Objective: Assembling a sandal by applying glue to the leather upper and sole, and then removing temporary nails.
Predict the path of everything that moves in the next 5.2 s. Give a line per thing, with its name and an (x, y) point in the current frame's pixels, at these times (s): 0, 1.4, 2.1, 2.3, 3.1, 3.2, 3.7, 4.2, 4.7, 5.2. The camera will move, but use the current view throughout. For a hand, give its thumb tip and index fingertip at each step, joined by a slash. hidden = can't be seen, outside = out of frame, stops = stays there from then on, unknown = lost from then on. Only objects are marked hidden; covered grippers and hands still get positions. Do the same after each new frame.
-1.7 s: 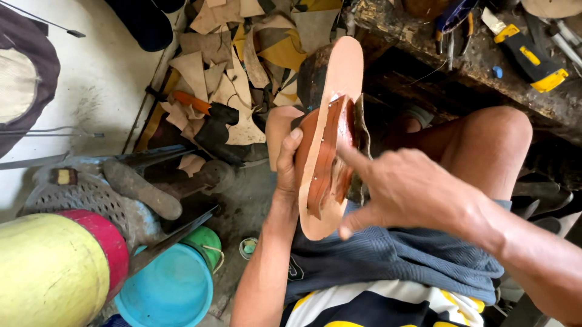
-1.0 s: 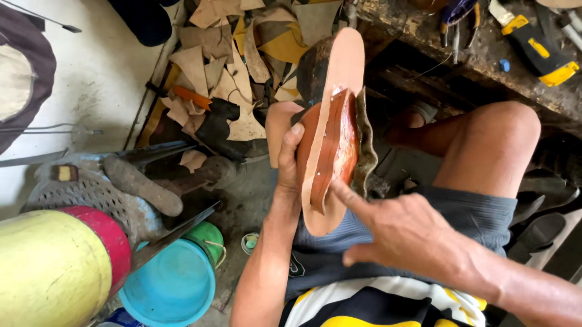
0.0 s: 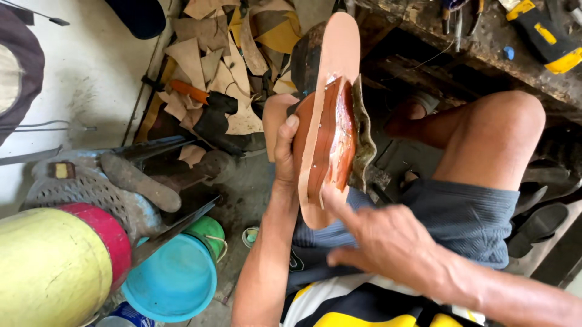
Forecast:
brown leather sandal on a last: (327, 124) (325, 127) (326, 128) (327, 127) (333, 121) (331, 121) (350, 130) (462, 205) outside outside
left hand: (296, 119)/(306, 102) (295, 121)/(330, 109) (295, 123)/(316, 107) (296, 121)/(304, 109) (301, 120)/(322, 108) (300, 119)/(332, 107) (311, 122)/(346, 98) (401, 164)/(441, 179) outside (497, 240)/(489, 252)
right hand: (330, 260)/(324, 187) (336, 194)/(347, 100) (335, 207)/(341, 104) (337, 188)/(343, 89) (344, 269)/(346, 176) (338, 251)/(347, 160) (435, 202)/(422, 144) outside outside (564, 326)/(521, 277)

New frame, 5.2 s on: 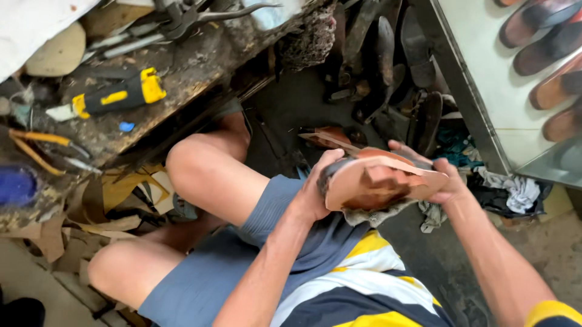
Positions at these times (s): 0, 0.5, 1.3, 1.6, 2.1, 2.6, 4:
brown leather sandal on a last: (384, 182) (386, 118) (349, 49) stops
left hand: (336, 155)/(349, 161) (348, 153)/(354, 160) (376, 183)/(364, 185) (381, 205)/(365, 205) (369, 203)/(356, 203) (364, 198)/(356, 196) (35, 204)/(15, 172)
right hand: (435, 157)/(387, 146) (413, 151)/(391, 148) (389, 84)/(374, 97) (372, 102)/(368, 108) (300, 74)/(313, 39) (295, 50)/(308, 52) (304, 75)/(286, 28)

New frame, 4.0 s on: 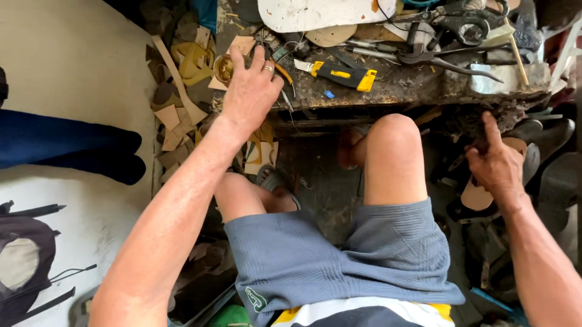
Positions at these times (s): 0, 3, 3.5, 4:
brown leather sandal on a last: hidden (433, 224) (416, 203) (466, 158)
blue bottle cap: hidden hidden (195, 81) (222, 66)
clear plastic glue bottle: (225, 69) hidden (218, 74) (235, 75)
right hand: (474, 151)/(488, 111) (404, 205)/(401, 198) (422, 203)/(425, 186) (515, 177)/(540, 168)

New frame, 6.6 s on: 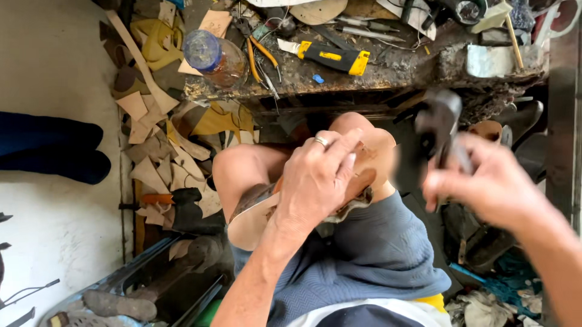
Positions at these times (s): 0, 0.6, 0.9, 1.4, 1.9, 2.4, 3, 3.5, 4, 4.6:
brown leather sandal on a last: (323, 186) (318, 189) (316, 190) (317, 182) (316, 161) (330, 185) (326, 186) (320, 187) (314, 190) (317, 185)
metal lasting pliers: (444, 136) (397, 184) (395, 178) (392, 172) (383, 159) (402, 191) (402, 187) (497, 179) (397, 171) (385, 170)
left hand: (347, 155)/(356, 133) (338, 163)/(346, 159) (338, 166)/(345, 157) (352, 158)/(348, 138) (343, 140)/(339, 121) (370, 168)/(362, 160) (355, 171)/(361, 169) (374, 177)/(355, 170) (369, 177)/(355, 175) (367, 172)/(353, 160)
right hand: (425, 185)/(453, 176) (403, 217)/(393, 223) (397, 207)/(417, 223) (387, 199)/(379, 197) (378, 183)/(376, 185) (400, 212)/(424, 225) (402, 211)/(430, 226) (428, 212)/(421, 219) (393, 203)/(401, 226) (385, 196)/(400, 218)

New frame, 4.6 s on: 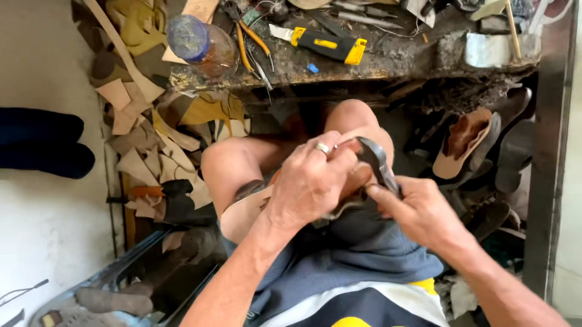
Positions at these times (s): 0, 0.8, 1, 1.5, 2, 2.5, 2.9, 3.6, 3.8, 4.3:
brown leather sandal on a last: (312, 183) (315, 188) (313, 191) (310, 177) (309, 159) (321, 191) (324, 191) (319, 189) stops
metal lasting pliers: (380, 166) (364, 193) (363, 193) (363, 183) (358, 173) (375, 198) (375, 203) (449, 198) (379, 183) (418, 180)
left hand: (364, 170)/(349, 158) (328, 180)/(327, 152) (329, 177)/(324, 155) (332, 161)/(322, 139) (327, 148)/(317, 125) (347, 179)/(342, 154) (349, 184)/(352, 173) (339, 175)/(346, 171) stops
right hand: (380, 192)/(395, 213) (362, 229)/(350, 235) (359, 225)/(354, 238) (350, 207)/(356, 227) (344, 196)/(350, 216) (361, 223)/(369, 243) (360, 224)/(369, 247) (423, 234)/(418, 250) (379, 208)/(396, 225) (387, 205)/(390, 225)

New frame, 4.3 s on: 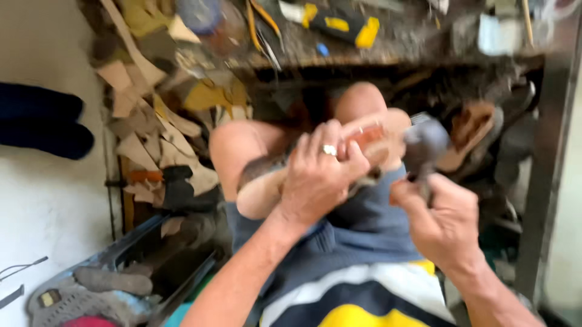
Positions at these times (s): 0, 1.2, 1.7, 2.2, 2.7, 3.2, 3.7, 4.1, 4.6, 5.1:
brown leather sandal on a last: (325, 162) (323, 159) (320, 160) (318, 145) (317, 136) (322, 164) (321, 166) (318, 164) (318, 160) (314, 156)
metal lasting pliers: (422, 156) (382, 173) (365, 168) (364, 158) (363, 159) (368, 185) (368, 183) (464, 170) (374, 156) (434, 119)
left hand: (346, 152)/(352, 142) (329, 162)/(310, 142) (327, 165)/(310, 142) (329, 184)/(332, 120) (325, 179)/(325, 112) (328, 186)/(340, 145) (331, 177)/(338, 159) (327, 175)/(333, 160) (329, 177)/(331, 161) (324, 171)/(327, 160)
right hand: (391, 181)/(394, 202) (377, 208)/(379, 216) (359, 197)/(371, 218) (357, 180)/(366, 199) (351, 175)/(364, 194) (356, 205)/(368, 231) (357, 207)/(366, 234) (423, 210)/(413, 211) (372, 182)/(378, 205) (399, 160)/(394, 185)

